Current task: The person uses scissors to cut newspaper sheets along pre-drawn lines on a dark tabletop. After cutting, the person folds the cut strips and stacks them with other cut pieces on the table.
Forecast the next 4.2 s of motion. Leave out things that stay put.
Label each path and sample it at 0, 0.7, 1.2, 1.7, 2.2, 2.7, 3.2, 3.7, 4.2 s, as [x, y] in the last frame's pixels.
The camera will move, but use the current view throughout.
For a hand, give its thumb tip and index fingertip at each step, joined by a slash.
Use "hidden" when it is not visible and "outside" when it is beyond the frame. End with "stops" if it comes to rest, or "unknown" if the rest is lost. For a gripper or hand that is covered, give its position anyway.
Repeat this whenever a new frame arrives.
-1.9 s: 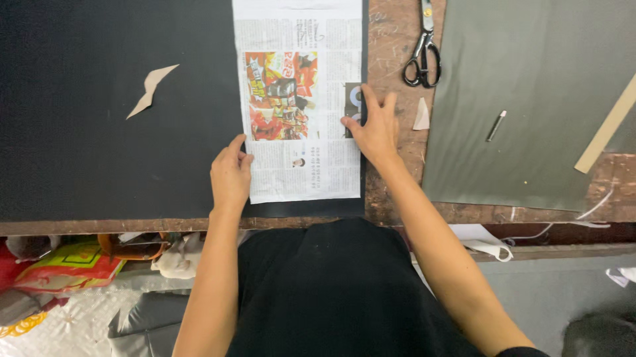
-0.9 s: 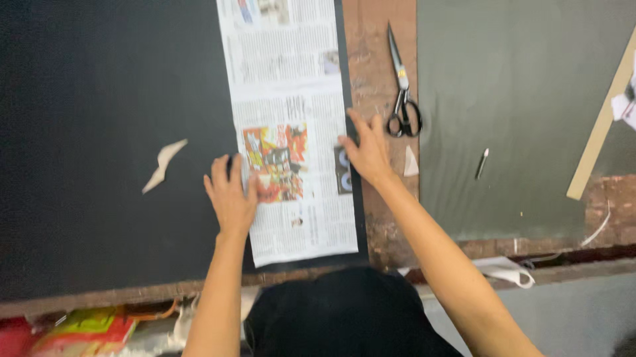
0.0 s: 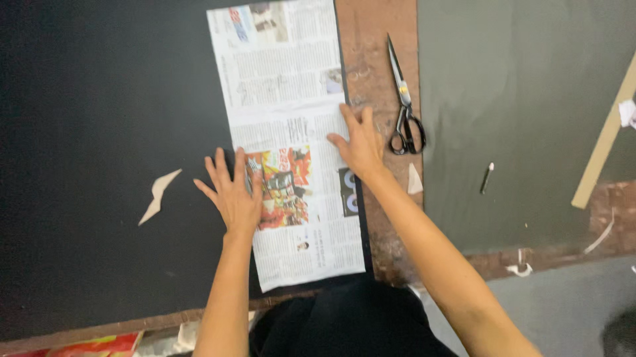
long newspaper sheet with orange snack picture: [288, 139] [189, 177] stops
curved newspaper strip with small blue photos: hidden hidden hidden hidden hidden hidden outside outside [11, 252]
left hand: [256, 175]/[238, 156] [315, 160]/[306, 133] [295, 233]/[286, 208] [285, 272]/[280, 250] [259, 302]/[249, 283] [165, 345]/[143, 336] outside outside outside
right hand: [331, 140]/[343, 110] [308, 56]/[306, 26] [316, 28]/[317, 6] [302, 160]/[294, 123] [310, 242]/[298, 204] [262, 245]/[257, 232] [120, 247]/[116, 231] [109, 239]/[105, 225] [9, 256]/[36, 223]

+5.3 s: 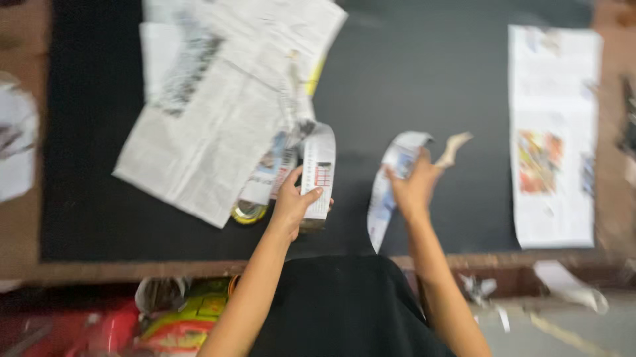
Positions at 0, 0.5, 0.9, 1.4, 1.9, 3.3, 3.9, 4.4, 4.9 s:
curved newspaper strip with small blue photos: [394, 180] [397, 178] [397, 178] [397, 178] [387, 181] [397, 171] [384, 145] [401, 134] [401, 134]
curved newspaper strip with text and pen marks: [318, 174] [350, 180] [422, 173] [370, 158] [365, 168] [368, 153] [367, 158] [394, 165] [377, 163]
curved light blue newspaper strip with red lettering: [295, 109] [295, 109] [295, 109] [295, 109] [295, 109] [295, 109] [297, 112] [360, 140] [359, 178]
left hand: [324, 193]/[316, 170] [325, 141]/[320, 122] [350, 182]/[353, 169] [373, 228]/[381, 222] [364, 175]/[351, 155] [371, 107]/[344, 69] [302, 116]/[270, 86] [360, 132]/[352, 115] [363, 137]/[365, 115]
right hand: [381, 171]/[409, 153] [381, 238]/[378, 224] [484, 170]/[484, 160] [437, 139]/[441, 133] [385, 164]/[388, 162] [385, 200]/[384, 188] [388, 194]/[399, 177] [387, 179]/[405, 146] [388, 192]/[382, 204]

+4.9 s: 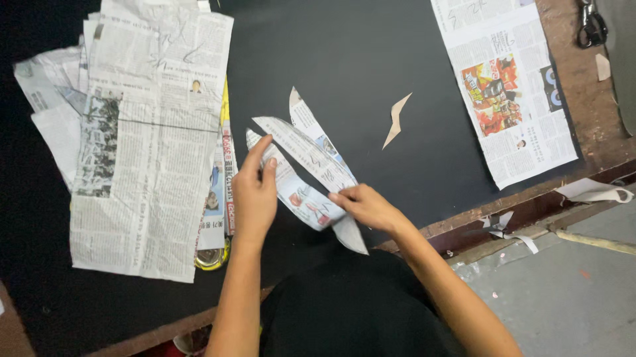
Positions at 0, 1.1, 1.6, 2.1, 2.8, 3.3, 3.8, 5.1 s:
curved newspaper strip with small blue photos: [322, 144] [322, 144] [320, 133] [306, 148] hidden hidden hidden hidden
curved newspaper strip with text and pen marks: [316, 167] [289, 136] [309, 153] [302, 162] hidden hidden hidden hidden
curved light blue newspaper strip with red lettering: [296, 193] [321, 168] [324, 161] [318, 174] [293, 177] [86, 196] [32, 197] [31, 208]
wrinkled newspaper sheet with black line and gray photo: [149, 137] [149, 137] [149, 137] [149, 137] [149, 137] [149, 137] [121, 153] [299, 110]
left hand: [275, 160]/[269, 136] [265, 127]/[246, 108] [306, 152]/[286, 143] [311, 172]/[284, 161] [294, 217]/[268, 186] [89, 246]/[71, 221] [32, 231]/outside [131, 190]/[102, 177]
right hand: [331, 196]/[334, 207] [360, 200]/[371, 178] [326, 175]/[343, 156] [310, 188]/[312, 174] [285, 146]/[284, 138] [61, 124]/[67, 113] [147, 127]/[153, 106] [364, 93]/[368, 90]

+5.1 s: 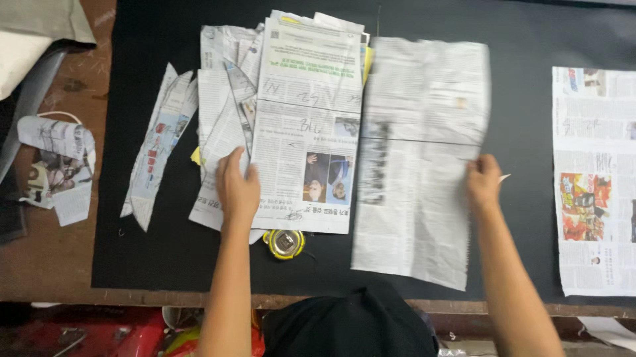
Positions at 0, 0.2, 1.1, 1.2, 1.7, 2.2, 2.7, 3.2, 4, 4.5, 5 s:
wrinkled newspaper sheet with black line and gray photo: [422, 159] [471, 163] [527, 111] stops
newspaper sheet with green heading and two portraits: [308, 124] [308, 124] [332, 131] [332, 142] [428, 166] [455, 173] stops
curved newspaper strip with a face picture: [240, 104] [240, 104] [240, 104] [240, 104] [240, 104] [269, 136] [318, 190] [349, 230] [356, 251] [352, 252] [287, 169]
left hand: [254, 168]/[238, 148] [273, 161]/[250, 143] [312, 145]/[313, 140] [317, 142]/[319, 134] [369, 182]/[366, 158] [278, 158]/[239, 132] [311, 203]/[284, 158] [318, 254]/[320, 204] [328, 279]/[327, 230] [305, 277]/[311, 237] [251, 207]/[246, 191]
right hand: [471, 164]/[473, 163] [502, 179]/[511, 173] [369, 129]/[377, 133] [378, 124]/[367, 136] [455, 180]/[486, 153] [480, 184]/[522, 166] [337, 169]/[316, 170] [411, 182]/[410, 169] [380, 212]/[378, 200] [394, 218]/[394, 201] [322, 132]/[321, 117]

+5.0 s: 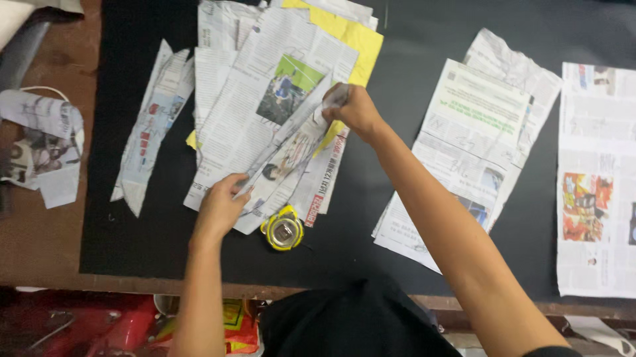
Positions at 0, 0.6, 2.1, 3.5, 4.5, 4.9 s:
curved newspaper strip with a face picture: [288, 154] [299, 130] [153, 126] stops
curved newspaper strip with green photo fragment: [283, 139] [306, 118] [147, 87] hidden hidden hidden
newspaper sheet with soccer photos: [270, 114] [270, 114] [282, 115] [484, 183] stops
curved gray newspaper strip with dark band: hidden hidden hidden [326, 121] [315, 185] [354, 241]
left hand: [250, 192]/[245, 175] [293, 160]/[286, 146] [225, 162]/[202, 141] [285, 156]/[272, 136] [318, 162]/[309, 130] [368, 256]/[365, 192]
right hand: [327, 116]/[326, 101] [320, 137]/[327, 137] [310, 152]/[321, 149] [352, 157]/[370, 139] [365, 258]/[357, 261] [393, 184]/[387, 185]

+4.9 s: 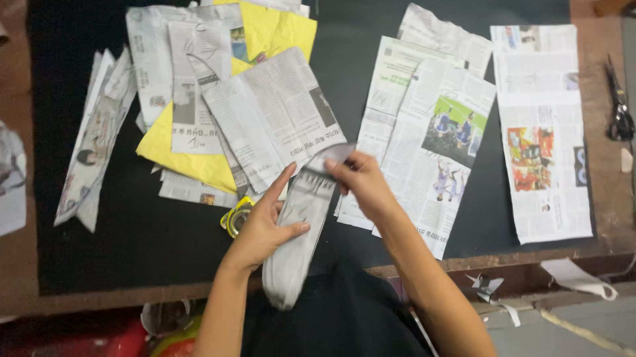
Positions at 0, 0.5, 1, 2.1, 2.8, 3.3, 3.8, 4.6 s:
curved gray newspaper strip with dark band: [303, 218] [264, 156] [186, 162] [92, 136] stops
square newspaper piece with dark patch: [273, 117] [273, 117] [273, 117] [282, 117] [270, 104] [268, 128] [277, 142] [461, 107]
left hand: [309, 228]/[299, 167] [213, 238]/[194, 211] [161, 195]/[142, 160] [205, 147]/[191, 125] [238, 110]/[231, 110] [216, 109]/[188, 82] [230, 139]/[210, 123] [343, 100]/[340, 94]
right hand: [332, 158]/[328, 160] [292, 96]/[290, 99] [193, 96]/[196, 105] [330, 117]/[347, 114] [323, 104]/[346, 92] [310, 135]/[328, 124] [311, 150]/[319, 138] [488, 123]/[484, 113]

